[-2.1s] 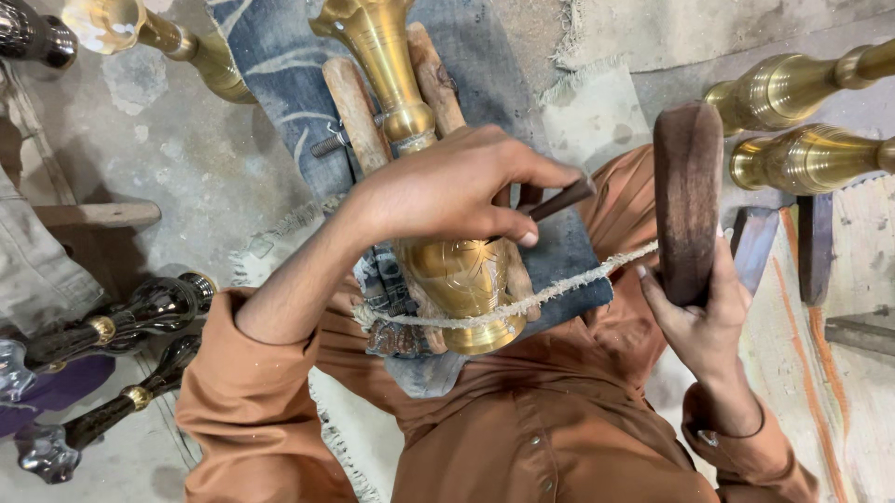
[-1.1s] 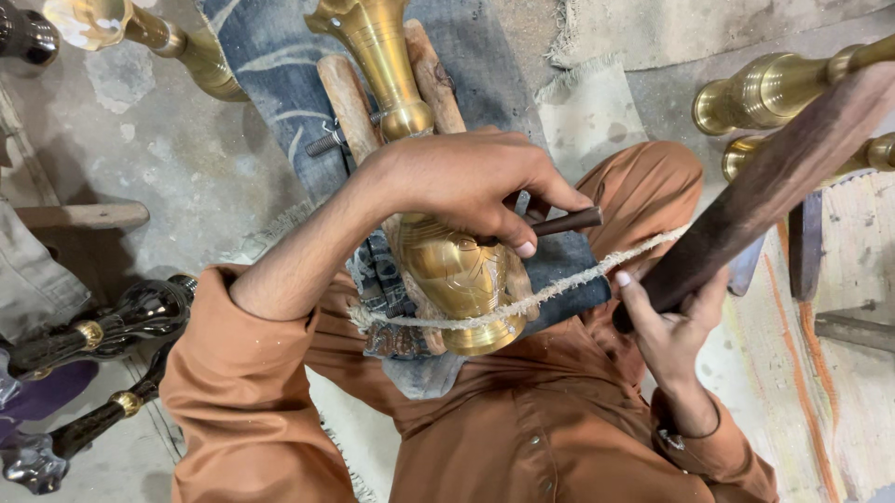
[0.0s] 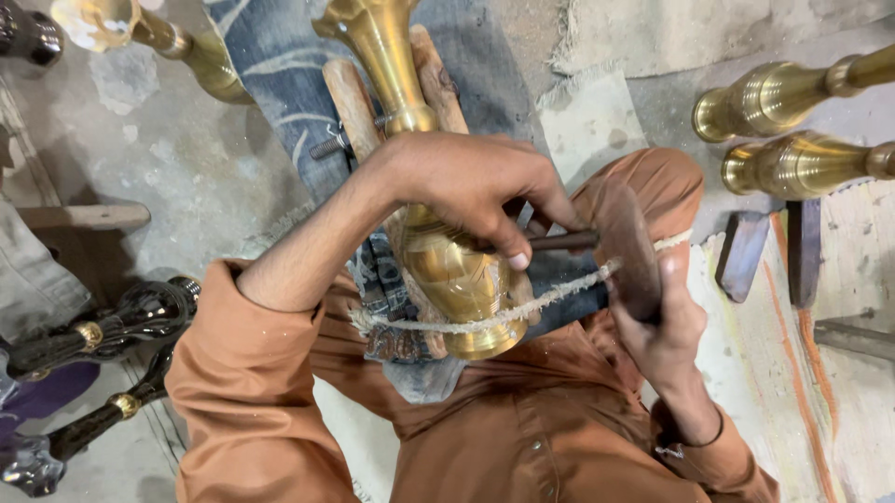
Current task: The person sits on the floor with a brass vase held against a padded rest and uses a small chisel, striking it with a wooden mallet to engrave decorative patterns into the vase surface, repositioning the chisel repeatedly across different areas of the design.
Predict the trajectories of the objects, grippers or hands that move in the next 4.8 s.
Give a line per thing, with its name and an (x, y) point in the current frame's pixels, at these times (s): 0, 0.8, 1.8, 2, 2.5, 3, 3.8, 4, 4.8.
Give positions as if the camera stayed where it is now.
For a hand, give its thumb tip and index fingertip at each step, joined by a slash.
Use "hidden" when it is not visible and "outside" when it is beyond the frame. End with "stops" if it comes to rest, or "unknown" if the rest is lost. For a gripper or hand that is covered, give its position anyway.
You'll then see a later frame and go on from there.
small dark chisel: (543, 243) (534, 246) (499, 187) (507, 202) (521, 217) (511, 201) (472, 195) (470, 204) (469, 204)
flat wooden mallet: (628, 249) (620, 254) (814, 239) (771, 185) (830, 225) (794, 117) (748, 84) (679, 85) (740, 84)
left hand: (518, 271)/(596, 240) (510, 276)/(573, 250) (507, 228)/(511, 179) (507, 236)/(533, 176) (512, 246)/(564, 191) (507, 228)/(533, 165) (490, 213)/(475, 155) (491, 215)/(475, 159) (490, 219)/(471, 173)
right hand: (611, 276)/(699, 239) (618, 277)/(695, 239) (740, 299)/(774, 236) (724, 287)/(747, 251) (718, 268)/(788, 223) (704, 229)/(787, 153) (714, 176)/(738, 64) (715, 178)/(759, 41) (712, 182)/(727, 72)

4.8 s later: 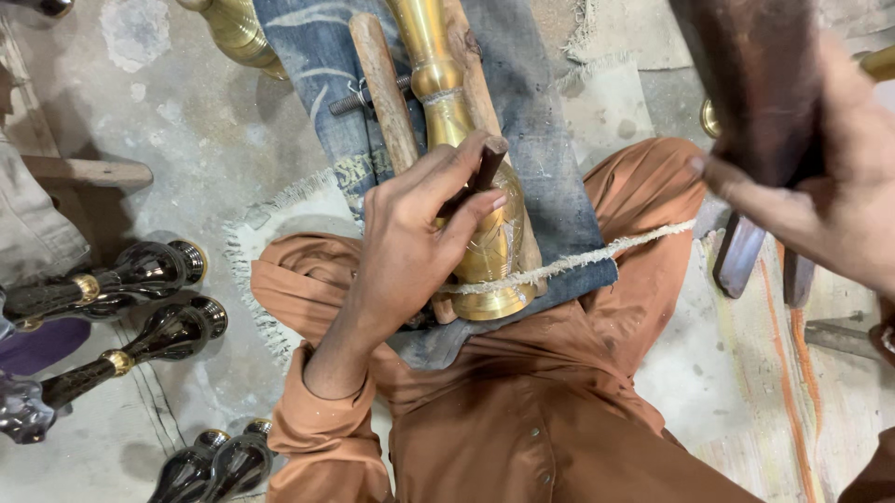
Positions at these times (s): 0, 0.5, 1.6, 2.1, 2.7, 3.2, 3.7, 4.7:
small dark chisel: (480, 179) (475, 179) (486, 204) (478, 198) (488, 212) (491, 214) (480, 209) (481, 223)
flat wooden mallet: (752, 77) (847, 62) (617, 153) (724, 69) (621, 138) (614, 143) (615, 99) (599, 108)
left hand: (499, 195)/(484, 147) (492, 194)/(481, 132) (495, 219)/(490, 175) (494, 210)/(487, 156) (492, 223)/(492, 178) (494, 227)/(494, 183) (489, 228)/(485, 186) (489, 239)/(482, 210)
right hand: (717, 175)/(741, 63) (771, 135)/(750, 103) (743, 193)/(795, 88) (750, 184)/(775, 103) (738, 202)/(774, 139) (739, 205)/(758, 133) (736, 209)/(789, 115) (725, 216)/(729, 131)

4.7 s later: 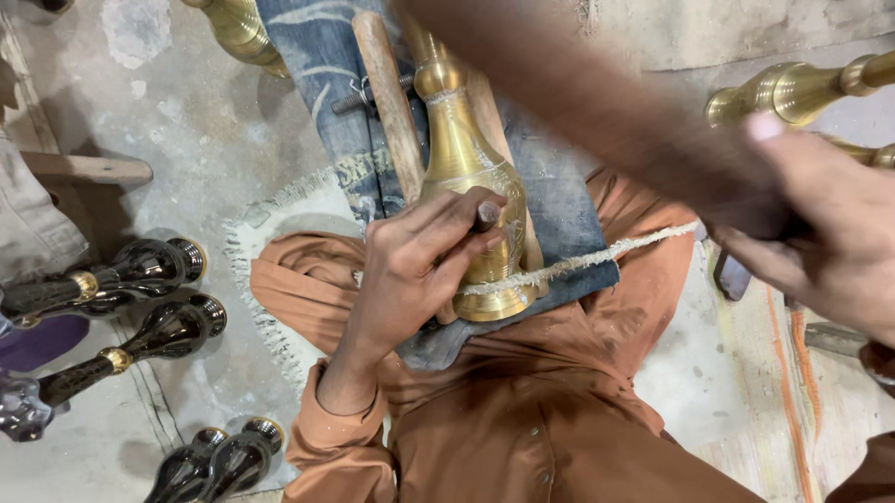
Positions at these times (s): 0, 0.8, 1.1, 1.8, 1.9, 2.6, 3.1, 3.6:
small dark chisel: (482, 224) (509, 162) (529, 174) (522, 174) (521, 173) (509, 185) (507, 200) (494, 192)
flat wooden mallet: (601, 109) (683, 129) (670, 141) (719, 115) (664, 113) (608, 142) (598, 157) (865, 133)
left hand: (490, 239)/(483, 210) (523, 190)/(523, 105) (533, 198)/(558, 122) (531, 198)/(545, 140) (529, 196)/(540, 136) (522, 196)/(525, 138) (513, 204)/(506, 158) (504, 205)/(498, 146)
right hand: (727, 218)/(732, 133) (763, 229)/(813, 147) (749, 232)/(782, 158) (718, 211)/(773, 144) (725, 199)/(781, 121) (728, 188)/(752, 95) (745, 191)/(761, 114) (767, 169)/(766, 127)

